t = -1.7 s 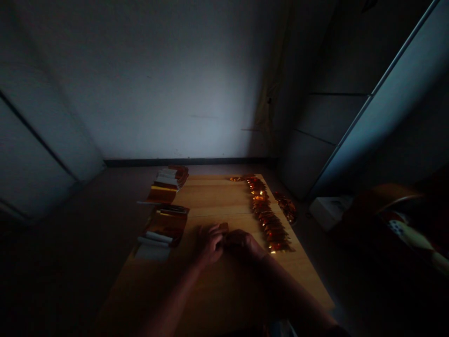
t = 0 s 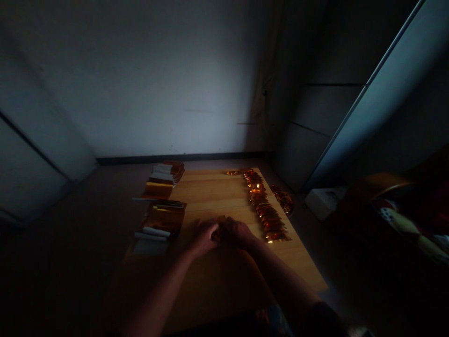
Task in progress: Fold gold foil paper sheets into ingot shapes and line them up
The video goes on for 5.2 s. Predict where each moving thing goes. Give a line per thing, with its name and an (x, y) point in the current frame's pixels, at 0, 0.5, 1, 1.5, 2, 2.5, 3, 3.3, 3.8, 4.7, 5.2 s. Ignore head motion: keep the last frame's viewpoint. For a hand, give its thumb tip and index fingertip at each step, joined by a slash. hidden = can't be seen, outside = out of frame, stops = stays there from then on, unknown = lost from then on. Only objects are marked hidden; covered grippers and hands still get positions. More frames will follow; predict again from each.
left hand: (219, 241)/(220, 234) (220, 241)/(224, 230) (220, 238)/(224, 228) (220, 239)/(224, 231) (219, 239)/(220, 237) (220, 239)/(219, 237) (219, 238)/(219, 236) (218, 235)/(224, 224) (217, 234)/(226, 226) (220, 232)/(226, 233) (225, 233)/(229, 232)
right hand: (223, 232)/(222, 228) (221, 232)/(220, 227) (223, 230)/(222, 228) (224, 231)/(223, 228) (229, 227)/(225, 228) (229, 229)/(225, 228) (230, 229)/(225, 227) (228, 235)/(222, 233) (234, 231)/(228, 229) (236, 227)/(230, 223) (239, 229)/(230, 224)

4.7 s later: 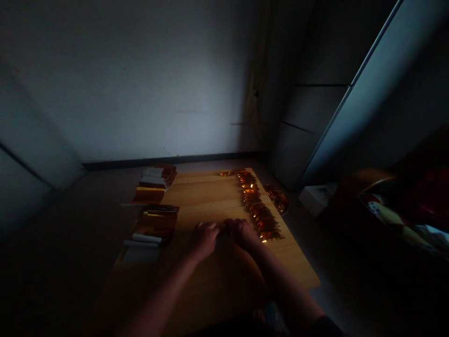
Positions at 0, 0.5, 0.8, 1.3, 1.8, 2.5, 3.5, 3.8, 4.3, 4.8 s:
right hand: (230, 228)/(225, 224) (233, 230)/(225, 225) (234, 233)/(226, 228) (234, 232)/(226, 225) (237, 231)/(229, 223) (231, 235)/(226, 226) (230, 235)/(224, 225) (235, 232)/(229, 220) (230, 235)/(225, 227) (225, 246)/(226, 244)

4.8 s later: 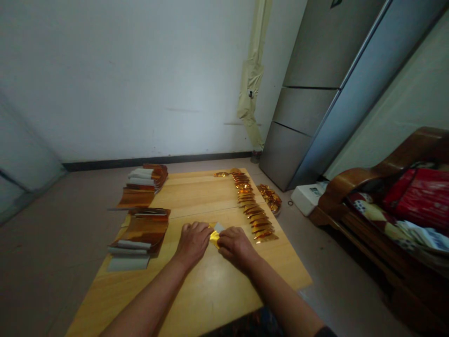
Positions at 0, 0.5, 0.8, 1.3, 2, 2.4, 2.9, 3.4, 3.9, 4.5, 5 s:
left hand: (210, 235)/(214, 231) (212, 234)/(212, 233) (212, 234)/(209, 233) (208, 236)/(207, 233) (209, 237)/(210, 233) (208, 235)/(208, 237) (208, 241)/(212, 236) (207, 243)/(213, 236) (207, 243)/(214, 234) (210, 247)/(215, 236) (207, 242)/(211, 239)
right hand: (219, 249)/(219, 247) (219, 247)/(218, 244) (218, 242)/(217, 242) (218, 238)/(220, 241) (218, 238)/(218, 240) (219, 237)/(216, 234) (222, 230)/(219, 232) (218, 228)/(220, 228) (218, 228)/(220, 226) (223, 225)/(221, 223) (222, 231)/(220, 234)

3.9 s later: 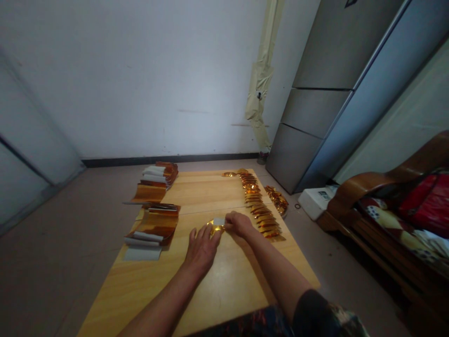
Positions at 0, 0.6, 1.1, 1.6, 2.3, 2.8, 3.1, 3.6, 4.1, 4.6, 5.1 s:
gold foil paper sheet: (217, 226) (218, 227) (218, 227) (216, 234) (214, 234) (214, 234) (214, 234) (213, 235) (212, 233) stops
left hand: (214, 240)/(222, 232) (217, 244)/(222, 233) (215, 239)/(219, 236) (211, 239)/(212, 240) (214, 243)/(216, 229) (209, 240)/(216, 232) (212, 244)/(215, 234) (206, 239)/(214, 235) (208, 240)/(215, 229) (209, 239)/(215, 225) (207, 240)/(215, 225)
right hand: (226, 226)/(227, 225) (230, 223)/(228, 222) (229, 230)/(227, 232) (223, 246)/(221, 247) (221, 242)/(215, 246) (221, 243)/(216, 244) (224, 242)/(217, 242) (219, 253)/(215, 252) (216, 238)/(212, 237) (212, 233)/(212, 232) (209, 230)/(211, 231)

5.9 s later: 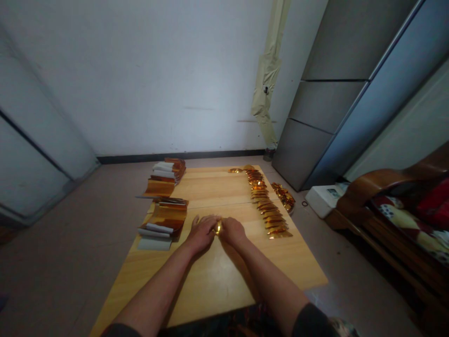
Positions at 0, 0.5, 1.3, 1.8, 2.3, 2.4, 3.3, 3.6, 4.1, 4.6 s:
left hand: (214, 230)/(222, 219) (212, 231)/(222, 219) (214, 230)/(222, 220) (214, 231)/(220, 234) (215, 230)/(222, 235) (215, 230)/(223, 236) (220, 236)/(222, 236) (221, 236)/(222, 236) (222, 236)/(222, 235) (223, 233)/(222, 230)
right hand: (217, 227)/(220, 225) (218, 228)/(222, 225) (219, 237)/(218, 241) (229, 239)/(226, 243) (231, 236)/(230, 236) (229, 235)/(229, 236) (229, 236)/(225, 238) (227, 234)/(224, 232) (225, 230)/(226, 231) (225, 230)/(226, 231)

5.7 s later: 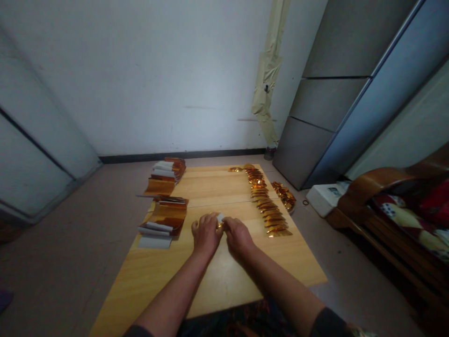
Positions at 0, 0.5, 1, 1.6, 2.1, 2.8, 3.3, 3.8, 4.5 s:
left hand: (221, 225)/(221, 219) (212, 230)/(217, 223) (217, 226)/(218, 224) (211, 225)/(216, 225) (216, 225)/(216, 224) (213, 220)/(216, 222) (211, 216)/(216, 212) (209, 218)/(213, 214) (211, 216)/(213, 217)
right hand: (227, 229)/(222, 229) (225, 230)/(225, 231) (226, 226)/(226, 227) (225, 225)/(226, 226) (224, 229)/(227, 225) (226, 224)/(226, 225) (229, 217)/(227, 218) stops

